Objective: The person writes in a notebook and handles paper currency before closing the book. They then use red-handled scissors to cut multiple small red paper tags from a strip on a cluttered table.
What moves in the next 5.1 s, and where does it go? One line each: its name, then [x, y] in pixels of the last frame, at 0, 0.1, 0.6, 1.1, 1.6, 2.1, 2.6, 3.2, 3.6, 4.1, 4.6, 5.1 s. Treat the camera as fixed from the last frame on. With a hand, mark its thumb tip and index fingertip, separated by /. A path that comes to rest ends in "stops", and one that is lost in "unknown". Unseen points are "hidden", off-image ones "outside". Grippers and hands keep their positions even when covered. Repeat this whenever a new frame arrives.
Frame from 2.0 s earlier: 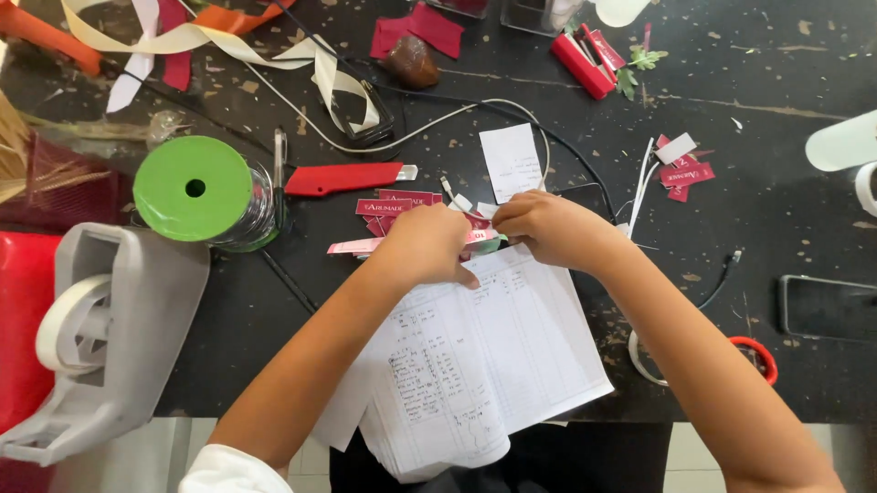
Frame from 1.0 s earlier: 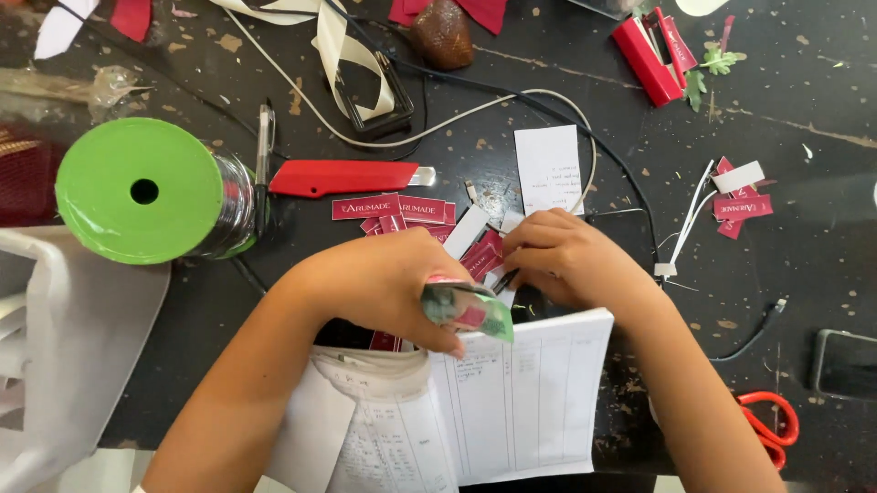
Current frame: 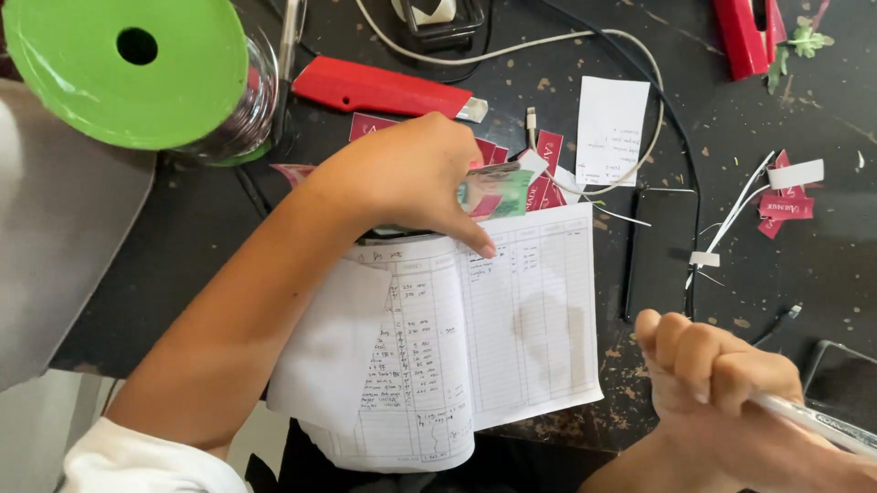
cash ledger notebook with brown cover: [463, 336] [466, 341] [496, 344] [484, 340] [486, 339] [490, 336] [489, 336] [488, 334] stops
stack of banknotes: [480, 192] [496, 202] [508, 213] stops
clear pen with black grip: [788, 411] [799, 410] [710, 344] [608, 331] [603, 335] [615, 332] [613, 331] [614, 329] [614, 330] [624, 355] [570, 360] [568, 359]
left hand: [490, 261]/[436, 189] [497, 261]/[439, 195] [496, 242]/[463, 224] [487, 244]/[485, 216] [487, 245]/[481, 215] [489, 246]/[479, 212] [490, 244]/[472, 216] [488, 242]/[473, 213] [486, 242]/[474, 211] [492, 250]/[461, 230] stops
right hand: outside/[747, 402] outside/[764, 412] [835, 342]/[646, 309] [533, 286]/[542, 275] [540, 287]/[547, 288] [552, 282]/[558, 283] [553, 283]/[559, 281] [555, 279]/[561, 277] [558, 278]/[564, 278] [544, 306]/[551, 308] [502, 308]/[513, 315] [503, 305]/[512, 313]

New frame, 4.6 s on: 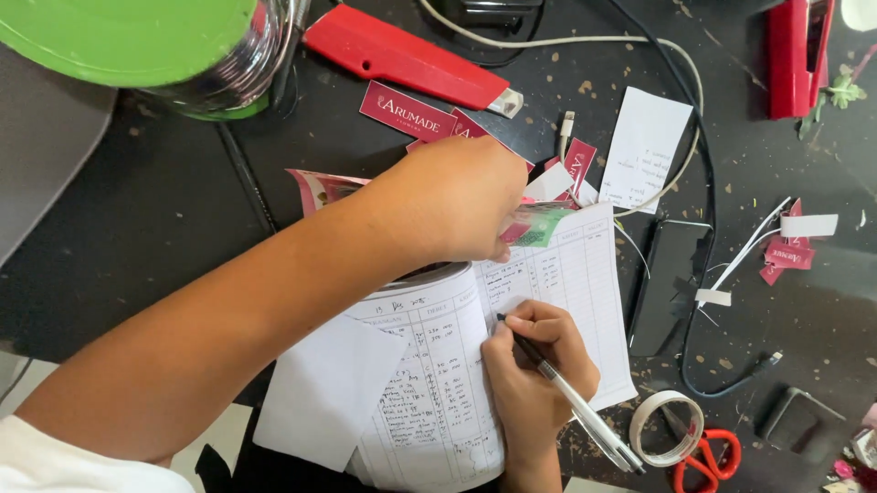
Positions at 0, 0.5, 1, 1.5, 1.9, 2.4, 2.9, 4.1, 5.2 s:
cash ledger notebook with brown cover: [477, 356] [478, 356] [479, 357] [480, 356] [480, 356] [479, 355] [480, 357] [481, 358] [495, 358]
clear pen with black grip: [570, 394] [568, 392] [570, 391] [571, 392] [569, 392] [570, 394] [571, 393] [574, 386] [634, 368]
right hand: [503, 326]/[515, 336] [504, 323]/[514, 334] [508, 323]/[518, 334] [511, 322]/[519, 335] [508, 322]/[519, 336] [511, 322]/[522, 339] [513, 322]/[525, 340] [517, 316]/[522, 326] [661, 390]/[641, 373]

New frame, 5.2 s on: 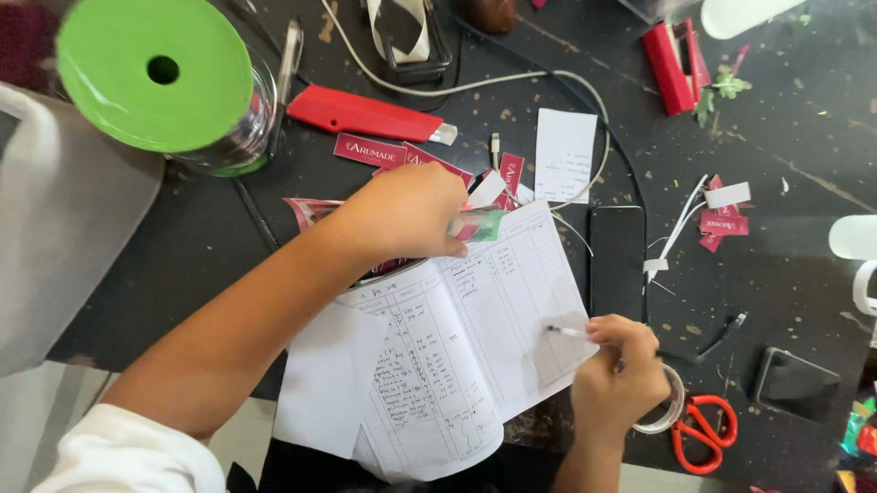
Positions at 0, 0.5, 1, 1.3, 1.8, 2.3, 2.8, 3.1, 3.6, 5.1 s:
cash ledger notebook with brown cover: [463, 336] [468, 380] [468, 380] [468, 380] [468, 380] [468, 380] [468, 380] [468, 380] [468, 380] [535, 359]
stack of banknotes: [470, 225] [463, 241] [388, 193] [416, 212] outside outside outside outside [569, 442] hidden
clear pen with black grip: [592, 337] [648, 349] [672, 373] stops
left hand: [462, 256]/[434, 234] [499, 219]/[478, 212] [436, 99]/[457, 87] [441, 99]/[469, 118] outside outside/[423, 477] outside outside outside [484, 451]/[439, 373]
right hand: [618, 352]/[594, 338] [672, 347]/[674, 344] [715, 416]/[711, 405] [691, 439]/[677, 414] outside outside [686, 474]/[672, 452] outside outside/[563, 475] [689, 368]/[631, 318]

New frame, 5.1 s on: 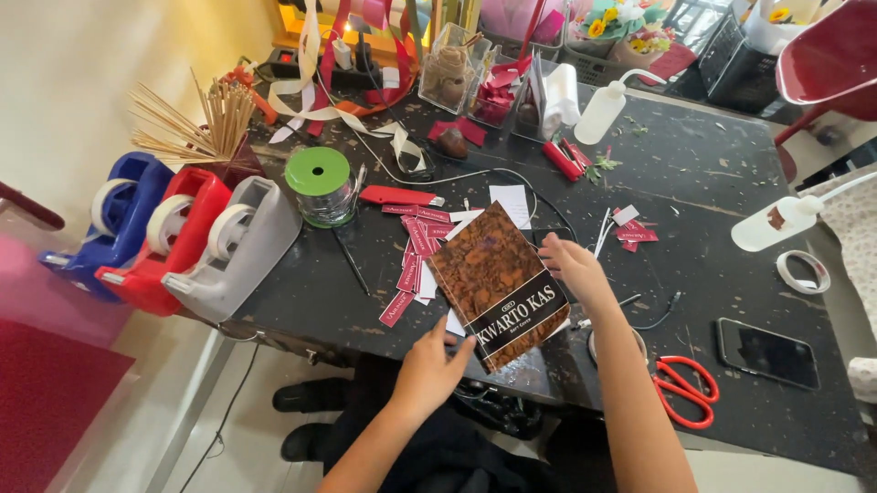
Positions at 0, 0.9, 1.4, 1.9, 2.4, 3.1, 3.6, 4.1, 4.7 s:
cash ledger notebook with brown cover: [499, 288] [496, 284] [359, 313] [412, 489] [482, 440] [459, 402] [467, 392] hidden hidden
dark wooden desk drawer: hidden [472, 379] [496, 390] [505, 436] [475, 444] [478, 442] [479, 421] [490, 378] hidden
left hand: [472, 338]/[445, 314] [502, 293]/[463, 279] [339, 347]/[341, 317] [397, 483]/[409, 398] [481, 414]/[464, 402] [457, 435]/[465, 398] [395, 453]/[401, 388] [413, 346]/[405, 312] [432, 379]/[437, 346]
right hand: [550, 234]/[540, 245] [512, 292]/[544, 263] [465, 415]/[472, 389] [451, 489]/[466, 472] outside/[469, 491] [483, 429]/[499, 447] [558, 465]/[595, 445] [582, 387]/[615, 375] outside

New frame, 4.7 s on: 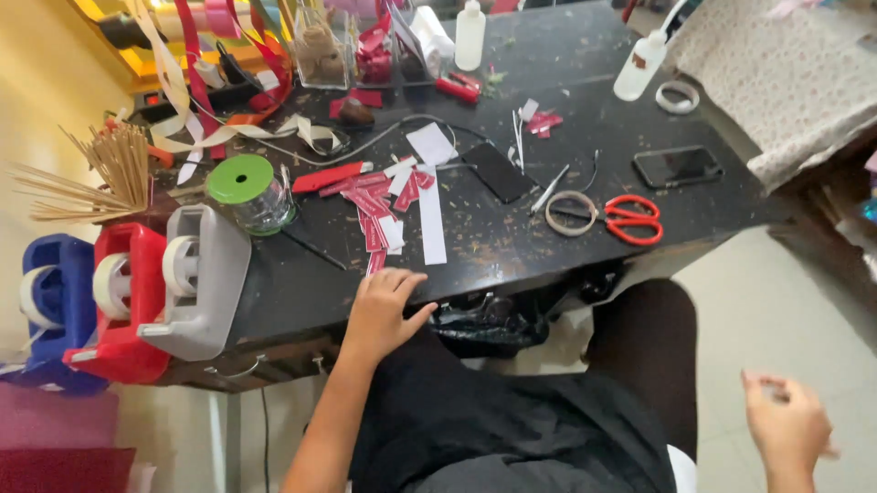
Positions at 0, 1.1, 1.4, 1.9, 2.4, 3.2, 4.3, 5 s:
red-handled scissors: [617, 218] [610, 224] [611, 215] [631, 219] [627, 218] [650, 161] [464, 141] [467, 147]
small red paper tag: hidden hidden hidden hidden [395, 176] [401, 155] [420, 132] [423, 131]
left hand: [433, 306]/[423, 277] [429, 298]/[409, 253] [430, 294]/[410, 250] [405, 201]/[404, 198] [399, 181]/[395, 172] [398, 159]/[399, 156] [433, 128]/[432, 123] [434, 131]/[437, 121]
right hand: [747, 373]/[758, 387] [632, 228]/[625, 217] [645, 220]/[627, 214] [657, 221]/[635, 216] [644, 228]/[634, 217] [653, 191]/[661, 172] [449, 168]/[474, 158] [452, 181]/[482, 166]

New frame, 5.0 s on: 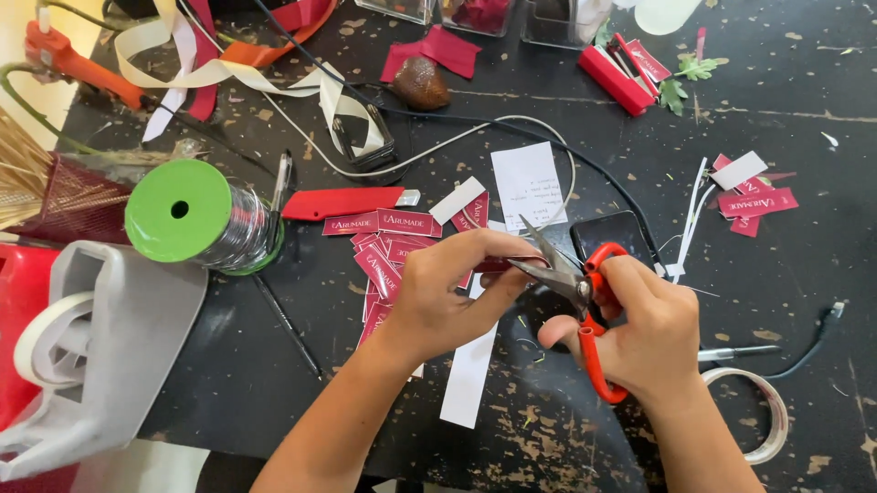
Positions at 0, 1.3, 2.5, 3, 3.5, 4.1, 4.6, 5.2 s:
red-handled scissors: [586, 294] [590, 296] [588, 294] [589, 294] [591, 293] [588, 293] [586, 295] [650, 243]
small red paper tag: [504, 262] [506, 266] [512, 259] [515, 261] [518, 262] [523, 260] [506, 256] [522, 281]
left hand: [529, 266]/[543, 256] [524, 274]/[534, 263] [518, 256]/[536, 252] [520, 252]/[537, 257] [518, 253]/[534, 264] [517, 255]/[529, 258] [515, 247]/[512, 235] [546, 285]/[544, 221]
right hand: [533, 329]/[601, 304] [543, 345]/[612, 307] [566, 304]/[591, 307] [593, 312]/[591, 304] [587, 303]/[599, 309] [534, 326]/[619, 313] [541, 344]/[602, 310] [579, 270]/[601, 292]

